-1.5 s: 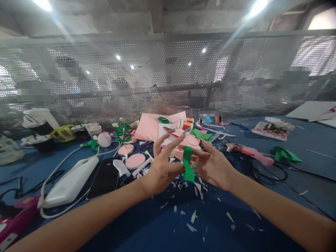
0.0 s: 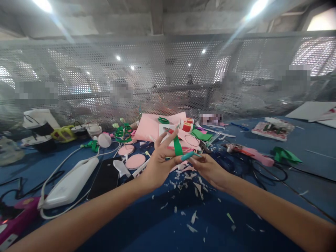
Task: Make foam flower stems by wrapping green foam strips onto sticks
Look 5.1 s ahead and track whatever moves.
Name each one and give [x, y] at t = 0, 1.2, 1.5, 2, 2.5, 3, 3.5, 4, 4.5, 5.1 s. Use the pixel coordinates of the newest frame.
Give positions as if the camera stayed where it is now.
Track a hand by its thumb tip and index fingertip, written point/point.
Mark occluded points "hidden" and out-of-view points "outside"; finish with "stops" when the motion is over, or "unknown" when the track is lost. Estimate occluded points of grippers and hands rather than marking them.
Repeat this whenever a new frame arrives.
green foam strip on a thin stick: [178, 148] [191, 177] [192, 177] [183, 159] [171, 156] [169, 171] [172, 160] [175, 165] [180, 178] [187, 170]
left hand: [185, 155]/[191, 155] [177, 168]/[186, 165] [178, 171]/[185, 167] [186, 184]/[184, 156] unknown
right hand: [190, 159]/[182, 158] [190, 154]/[191, 163] [187, 155]/[187, 165] [186, 159]/[182, 164] [182, 168]/[178, 171] [197, 151]/[181, 155] [194, 159]/[180, 165] [192, 164]/[178, 175] [197, 149]/[179, 158] [184, 166]/[182, 165]

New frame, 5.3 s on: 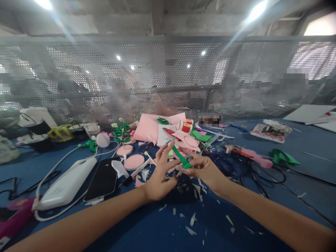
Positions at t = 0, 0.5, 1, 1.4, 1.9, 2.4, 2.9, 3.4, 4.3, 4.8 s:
green foam strip on a thin stick: [183, 160] [175, 170] [177, 176] [182, 185] [187, 182] [185, 173] [182, 172] hidden hidden [179, 178]
left hand: [177, 175]/[188, 164] [178, 166]/[183, 165] [176, 167]/[186, 167] [176, 174]/[187, 175] [182, 183]/[194, 178] [180, 184]/[184, 156] [181, 172]/[179, 154] [172, 167]/[181, 161] [184, 177]/[174, 185] [177, 166]/[171, 178]
right hand: [184, 171]/[182, 167] [177, 178]/[180, 176] [180, 185]/[176, 172] [197, 162]/[189, 171] [184, 171]/[184, 183] [183, 168]/[182, 172] [182, 169]/[183, 180] [179, 169]/[185, 180] [178, 187]/[176, 189] [179, 192]/[181, 189]

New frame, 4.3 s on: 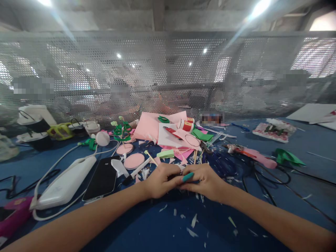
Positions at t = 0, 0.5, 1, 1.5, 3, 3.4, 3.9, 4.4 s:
green foam strip on a thin stick: hidden [180, 179] [180, 173] [181, 171] [180, 181] [179, 173] hidden hidden
left hand: [185, 178]/[175, 185] [178, 166]/[172, 178] [177, 165]/[173, 175] [175, 163]/[173, 174] [184, 172]/[190, 178] [184, 175]/[185, 181] [185, 177]/[183, 183] [183, 179]/[181, 182]
right hand: [179, 189]/[177, 190] [180, 193]/[182, 190] [181, 183]/[181, 182] [180, 176]/[184, 180] [181, 191]/[178, 178] [180, 201]/[178, 178] [180, 203]/[178, 183] [179, 204]/[176, 185]

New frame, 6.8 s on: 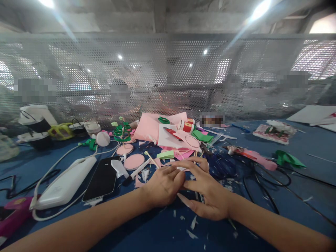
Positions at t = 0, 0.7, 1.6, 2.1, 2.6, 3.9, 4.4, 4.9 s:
green foam strip on a thin stick: hidden hidden hidden hidden hidden hidden [178, 181] [178, 191]
left hand: [181, 182]/[181, 186] [188, 189]/[194, 179] [180, 177]/[181, 180] [176, 170]/[177, 174] [177, 169]/[177, 171] [177, 164]/[184, 161] [174, 184]/[183, 177] [186, 213]/[181, 205]
right hand: [185, 204]/[174, 193] [188, 191]/[187, 185] [190, 193]/[179, 192] [195, 171]/[177, 161] [192, 166]/[175, 160] [192, 175]/[175, 168] [184, 210]/[176, 188] [186, 227]/[183, 202]

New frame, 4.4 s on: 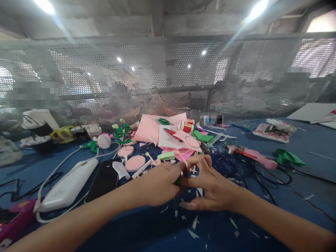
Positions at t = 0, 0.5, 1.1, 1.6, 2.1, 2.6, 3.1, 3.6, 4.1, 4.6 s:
green foam strip on a thin stick: [178, 181] [178, 191] [169, 232] [176, 189] hidden hidden hidden hidden hidden hidden
left hand: [175, 184]/[183, 177] [187, 212]/[182, 204] [171, 246]/[176, 246] [179, 202]/[185, 205] [178, 178]/[182, 179] [177, 174]/[181, 173] [180, 174]/[181, 171] [180, 175]/[184, 170] [184, 177]/[184, 174] [184, 177]/[185, 178]
right hand: [185, 209]/[177, 188] [186, 226]/[184, 202] [190, 244]/[184, 221] [189, 217]/[182, 191] [184, 198]/[182, 178] [183, 183]/[181, 176] [182, 184]/[180, 179] [182, 182]/[181, 180] [178, 183]/[181, 181] [179, 182]/[180, 181]

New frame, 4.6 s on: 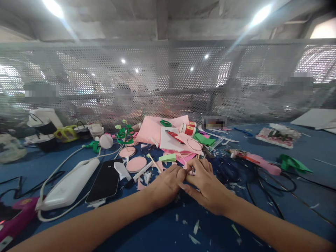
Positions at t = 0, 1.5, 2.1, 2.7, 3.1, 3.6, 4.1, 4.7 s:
left hand: [186, 180]/[187, 181] [183, 179]/[188, 175] [189, 185]/[189, 178] [182, 182]/[186, 184] [182, 182]/[186, 184] [185, 179]/[188, 175] stops
right hand: [182, 185]/[182, 184] [182, 190]/[183, 184] [182, 188]/[185, 184] [182, 190]/[188, 188] [183, 189]/[187, 188] [184, 187]/[185, 184] [183, 182]/[183, 186] [183, 184]/[183, 188]

